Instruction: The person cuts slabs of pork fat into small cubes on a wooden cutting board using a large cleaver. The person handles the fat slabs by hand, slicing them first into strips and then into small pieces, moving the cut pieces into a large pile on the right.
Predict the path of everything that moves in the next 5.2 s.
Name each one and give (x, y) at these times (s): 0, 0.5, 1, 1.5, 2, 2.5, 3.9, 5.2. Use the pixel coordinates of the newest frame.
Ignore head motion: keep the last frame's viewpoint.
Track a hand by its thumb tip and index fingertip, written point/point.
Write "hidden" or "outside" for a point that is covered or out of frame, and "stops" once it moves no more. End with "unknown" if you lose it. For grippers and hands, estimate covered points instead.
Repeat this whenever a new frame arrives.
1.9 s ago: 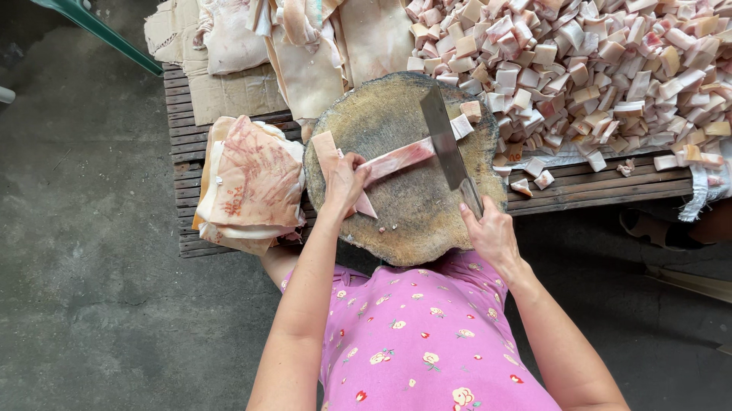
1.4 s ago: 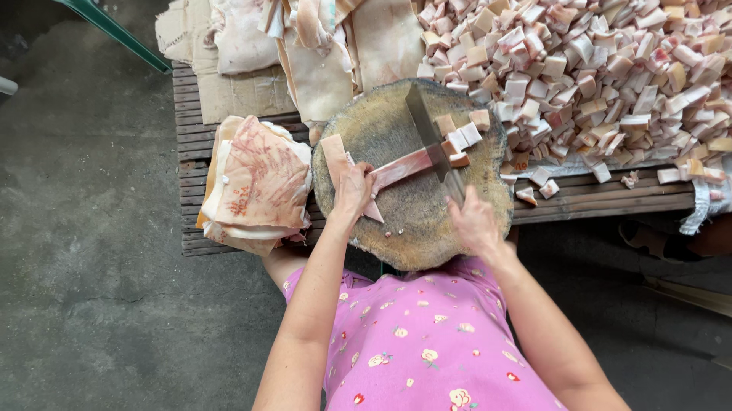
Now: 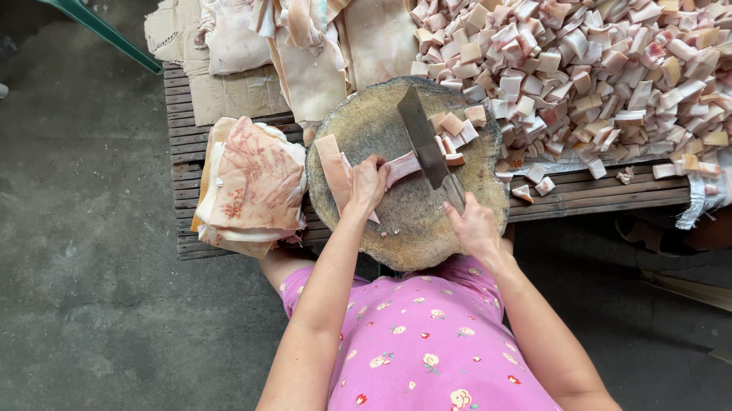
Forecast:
large steel cleaver: (427, 148) (416, 156) (423, 116) (441, 124) (511, 141) (494, 148) (498, 160) (495, 150)
left hand: (387, 164)/(385, 162) (390, 161)/(388, 158) (381, 158)/(380, 150) (401, 172)/(393, 162) (438, 161)/(426, 115) (466, 152)/(455, 100) (445, 188)/(440, 177) (360, 193)/(336, 189)
right hand: (446, 205)/(459, 204) (428, 207)/(444, 204) (435, 199)/(447, 191) (450, 189)/(453, 198) (505, 200)/(520, 205) (482, 206)/(485, 209) (493, 222)/(505, 219) (492, 215)/(502, 216)

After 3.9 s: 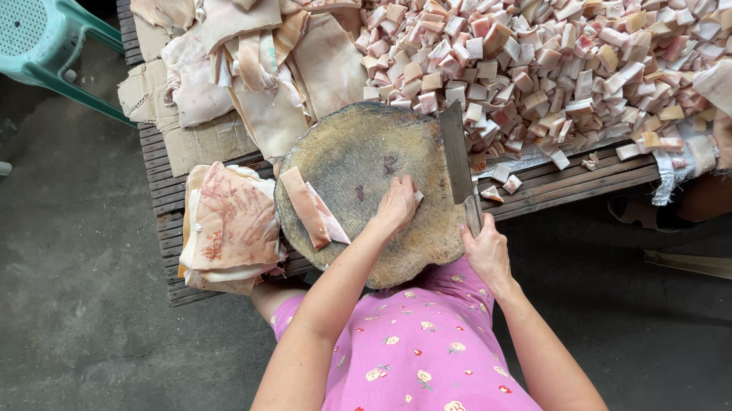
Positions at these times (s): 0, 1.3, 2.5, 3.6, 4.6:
large steel cleaver: (459, 164) (450, 157) (404, 144) (399, 127) (385, 109)
tan-skinned pork fat strip: (304, 208) (310, 202) (374, 175) stops
left hand: (416, 198)/(410, 188) (333, 216)/(310, 215) (352, 187)/(348, 184) (360, 186)/(356, 184) (365, 180)/(363, 180)
right hand: (463, 226)/(476, 221) (457, 220)/(469, 219) (419, 198)/(433, 199) (414, 200)/(424, 199) (411, 198)/(424, 190)

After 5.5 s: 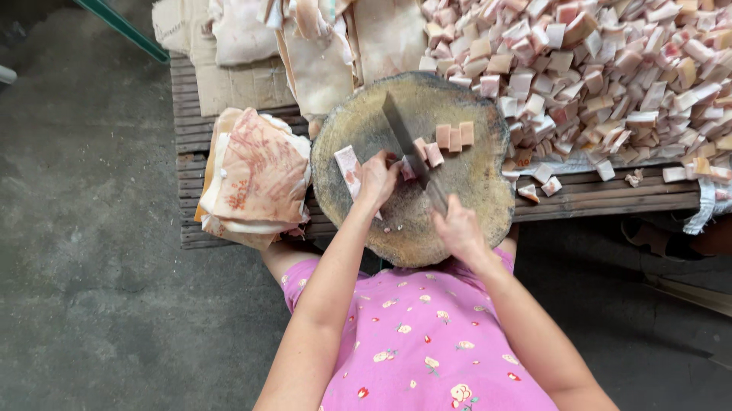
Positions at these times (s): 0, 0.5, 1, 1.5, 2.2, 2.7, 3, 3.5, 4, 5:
large steel cleaver: (412, 152) (406, 143) (459, 158) (453, 152) (446, 112) (429, 131) (414, 132) (429, 105) (445, 125) (511, 149)
pointed white pork fat strip: (352, 176) (352, 176) (375, 154) (407, 162) (404, 166) (402, 170) (404, 168) (401, 170) (397, 175) (420, 172)
left hand: (397, 163)/(393, 157) (335, 171)/(332, 162) (383, 169)/(382, 166) (385, 182)/(376, 169) (382, 181)/(376, 177) (388, 181)/(381, 177) (393, 180)/(385, 178) (391, 178)/(385, 176) (390, 179)/(388, 176) (420, 183)/(393, 146)
right hand: (437, 213)/(444, 212) (430, 218)/(441, 217) (464, 217)/(479, 219) (461, 209)/(472, 213) (455, 188)/(463, 189) (445, 194)/(454, 202) (428, 198)/(443, 196) (439, 202)/(452, 198) (453, 196)/(463, 204) (502, 208)/(508, 217)

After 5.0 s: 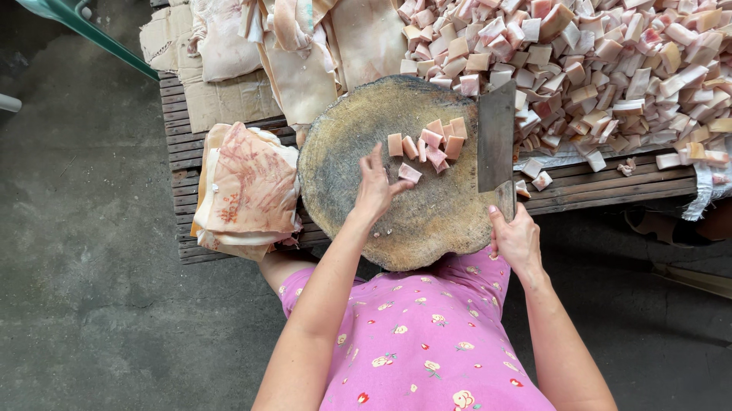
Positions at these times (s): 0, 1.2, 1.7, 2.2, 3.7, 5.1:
large steel cleaver: (496, 146) (525, 67) (490, 154) (483, 153) (466, 142) (461, 62)
pork fat slab with red-marked skin: (250, 180) (250, 180) (250, 180) (250, 180) (376, 149) (385, 158)
left hand: (410, 184)/(381, 149) outside (424, 184)/(428, 176) (469, 73)/(447, 22) (353, 193)/(373, 185) (348, 167)/(337, 164)
right hand: (490, 206)/(497, 215) (504, 157)/(511, 165) (484, 215)/(495, 214) (479, 218)/(492, 220) (470, 204)/(484, 204) (444, 158)/(459, 154)

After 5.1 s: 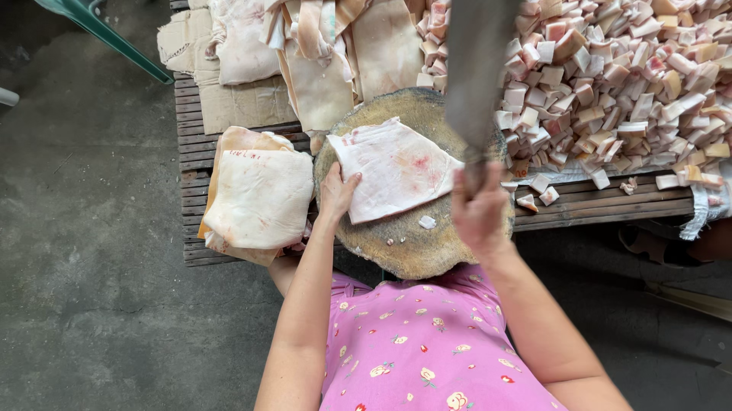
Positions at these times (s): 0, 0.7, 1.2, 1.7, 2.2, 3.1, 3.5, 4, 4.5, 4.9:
large steel cleaver: (478, 80) (417, 117) (476, 96) (438, 166) (469, 150) (458, 144) (476, 98) (451, 145) (492, 91) (462, 113)
pork fat slab with red-marked skin: (395, 168) (381, 166) (377, 174) (365, 179) stops
tapered pale pork fat strip: hidden hidden hidden (443, 172) (443, 172) (415, 153) (423, 159) (412, 165) (422, 158) (422, 158)
left hand: (358, 175)/(347, 171) (349, 174)/(343, 179) (350, 180)/(343, 175) (338, 185)/(330, 181) (383, 159)/(368, 138) (394, 155)/(391, 146) (396, 171)/(390, 162) (381, 178)/(375, 169) (401, 170)/(393, 163) (402, 170)/(393, 165)
right hand: (459, 169)/(472, 166) (431, 171)/(444, 167) (469, 196)/(481, 194) (453, 226)/(464, 227) (471, 224)/(483, 221) (466, 205)/(474, 208) (477, 190)/(489, 187) (468, 200)/(485, 198) (483, 188)/(496, 187) (471, 184)/(482, 186)

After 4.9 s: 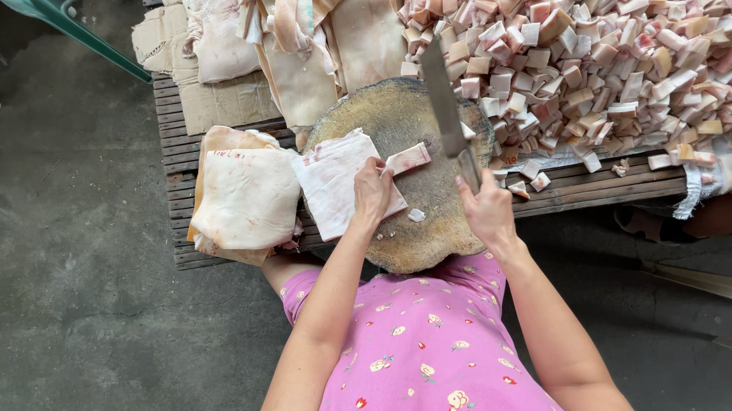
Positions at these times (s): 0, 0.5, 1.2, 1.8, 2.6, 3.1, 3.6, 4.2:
large steel cleaver: (447, 110) (426, 133) (451, 115) (495, 155) (431, 157) (453, 159) (458, 156) (428, 138)
small triangular pork fat piece: (465, 131) (465, 131) (462, 138) (460, 143) (399, 105) (424, 146) (428, 137) (419, 156)
left hand: (390, 169)/(381, 164) (398, 169)/(390, 168) (393, 161)/(393, 155) (441, 141)/(436, 126) (366, 118)/(368, 106) (405, 143)/(406, 124) (410, 137)/(402, 128) (406, 154)/(401, 149)
right hand: (460, 182)/(471, 182) (443, 194)/(457, 195) (458, 188)/(465, 195) (488, 215)/(499, 218) (449, 219)/(458, 222) (463, 220)/(475, 216) (463, 215)/(477, 215) (438, 190)/(453, 189)

